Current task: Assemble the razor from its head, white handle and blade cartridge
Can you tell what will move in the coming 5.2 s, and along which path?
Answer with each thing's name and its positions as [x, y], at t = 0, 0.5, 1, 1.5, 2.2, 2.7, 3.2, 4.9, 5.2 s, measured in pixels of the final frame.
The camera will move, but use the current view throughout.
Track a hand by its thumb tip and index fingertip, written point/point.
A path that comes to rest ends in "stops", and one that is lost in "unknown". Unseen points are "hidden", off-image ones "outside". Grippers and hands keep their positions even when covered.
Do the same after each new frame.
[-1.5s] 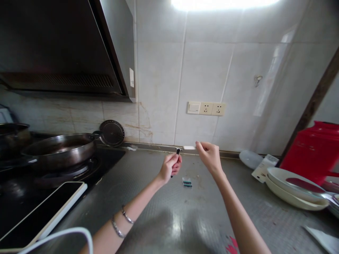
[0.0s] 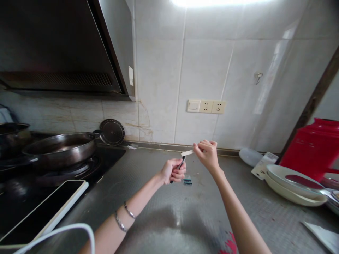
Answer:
black and silver razor handle: [180, 167] [180, 165] [181, 164] [176, 158] [175, 157] [175, 157] [177, 157] [174, 161] [176, 163]
white toothbrush: [197, 150] [201, 150] [205, 147] [199, 156] [186, 180] [183, 186] [186, 180] [197, 148] [197, 152]
left hand: [184, 160]/[181, 169] [183, 158]/[180, 168] [184, 158]/[182, 167] [182, 156]/[181, 161] [182, 157]/[182, 162] [183, 157]/[181, 163] [185, 156]/[182, 164] [179, 152]/[179, 157] [178, 156]/[180, 158]
right hand: [195, 145]/[200, 155] [198, 144]/[205, 155] [203, 141]/[209, 153] [195, 146]/[192, 151] [182, 164]/[182, 174] [183, 165]/[181, 175] [184, 164]/[182, 175] [189, 143]/[190, 149] unknown

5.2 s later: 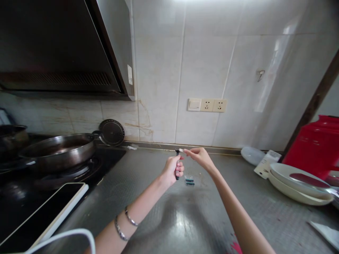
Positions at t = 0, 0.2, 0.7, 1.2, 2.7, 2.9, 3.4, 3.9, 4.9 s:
black and silver razor handle: [177, 164] [178, 166] [179, 167] [179, 167] [177, 156] [176, 160] [175, 160] [175, 160] [165, 151]
white toothbrush: [199, 152] [199, 155] [196, 156] [195, 156] [206, 148] [205, 151] [201, 158] [204, 157] [207, 149]
left hand: [180, 156]/[182, 158] [182, 159]/[183, 161] [184, 160]/[183, 164] [185, 159]/[183, 163] [184, 156]/[183, 158] [187, 160]/[184, 165] [183, 158]/[177, 168] [184, 158]/[178, 168] [172, 148]/[169, 159]

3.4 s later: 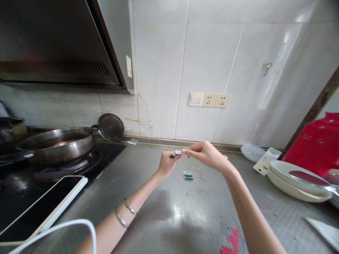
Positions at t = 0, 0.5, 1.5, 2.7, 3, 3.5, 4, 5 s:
black and silver razor handle: [174, 156] [174, 155] [164, 147] [168, 148] [170, 148] [170, 149] [166, 148] [173, 157]
white toothbrush: [201, 154] [204, 153] [207, 145] [185, 189] [183, 192] stops
left hand: [183, 154]/[176, 163] [183, 154]/[177, 164] [172, 144]/[168, 155] [176, 146]/[172, 157] [177, 147]/[172, 158] [178, 148]/[173, 159] [175, 145]/[170, 156] [183, 153]/[178, 163]
right hand: [185, 153]/[192, 162] [188, 153]/[193, 162] [195, 143]/[203, 151] [183, 176]/[182, 180] [183, 177]/[182, 181] [184, 179]/[182, 184] [186, 170]/[188, 177] [192, 177]/[188, 177]

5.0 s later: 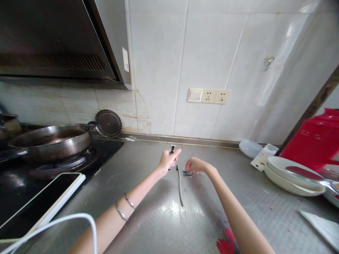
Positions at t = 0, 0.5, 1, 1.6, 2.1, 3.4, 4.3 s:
black and silver razor handle: [172, 153] [172, 154] [170, 151] [166, 148] [168, 145] [179, 147] [180, 149]
teal blade cartridge: [187, 172] [187, 171] [186, 153] [182, 144] [184, 137] [180, 137] [182, 139]
left hand: [181, 150]/[176, 160] [181, 150]/[176, 160] [181, 150]/[179, 151] [179, 143]/[178, 146] [173, 138]/[176, 143] [183, 150]/[183, 150] [186, 150]/[185, 151]
right hand: [190, 173]/[187, 173] [190, 171]/[187, 173] [189, 155]/[187, 157] [185, 147]/[182, 145] [189, 140]/[186, 138] [187, 140]/[184, 138] [189, 143]/[184, 141]

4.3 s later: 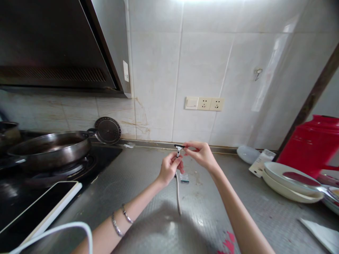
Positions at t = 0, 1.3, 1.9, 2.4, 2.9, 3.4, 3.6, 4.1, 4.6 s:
black and silver razor handle: [177, 155] [167, 163] [170, 167] [168, 184] [169, 187] stops
teal blade cartridge: [179, 146] [169, 150] [169, 154] [167, 173] [168, 173] [168, 173] [168, 173] [168, 173] hidden
teal blade cartridge: hidden [163, 166] [163, 166] [163, 166] [163, 166] [163, 166] [165, 165] [165, 165] [178, 167]
left hand: [182, 157]/[182, 158] [172, 155]/[171, 157] [171, 160]/[168, 165] [162, 154]/[160, 161] [163, 157]/[161, 163] [161, 164]/[160, 161] [163, 164]/[162, 162] [162, 164]/[163, 166] [175, 168]/[176, 167]
right hand: [186, 150]/[181, 148] [178, 158]/[179, 163] [171, 169]/[174, 177] [170, 186]/[175, 192] [172, 183]/[176, 189] [190, 162]/[193, 169] [190, 162]/[193, 169] [190, 162]/[192, 168] [185, 167]/[182, 164]

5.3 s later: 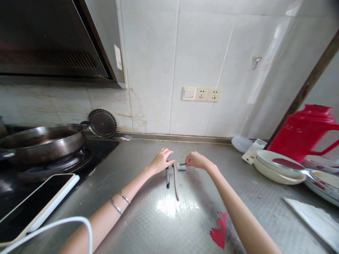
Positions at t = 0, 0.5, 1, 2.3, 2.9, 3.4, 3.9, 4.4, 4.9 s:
black and silver razor handle: [168, 176] [168, 176] [168, 176] [167, 176] [197, 164] [217, 180] [220, 183] [223, 185] [223, 185]
white toothbrush: [175, 181] [175, 181] [175, 181] [175, 181] [175, 181] [175, 179] [176, 177] [202, 172] [226, 175]
teal blade cartridge: hidden hidden hidden [165, 163] [192, 152] [210, 166] [211, 168] stops
left hand: [174, 162]/[175, 154] [174, 162]/[174, 155] [174, 162]/[174, 156] [162, 159]/[163, 165] [166, 177]/[162, 183] [178, 183]/[173, 185] [178, 182]/[176, 184] [204, 184]/[200, 186] [194, 176]/[192, 170]
right hand: [187, 166]/[186, 164] [186, 168]/[185, 168] [186, 168]/[184, 168] [170, 181]/[168, 181] [197, 167]/[200, 172] [218, 181]/[220, 184] [214, 178]/[216, 180] [203, 170]/[206, 179] [225, 172]/[228, 180]

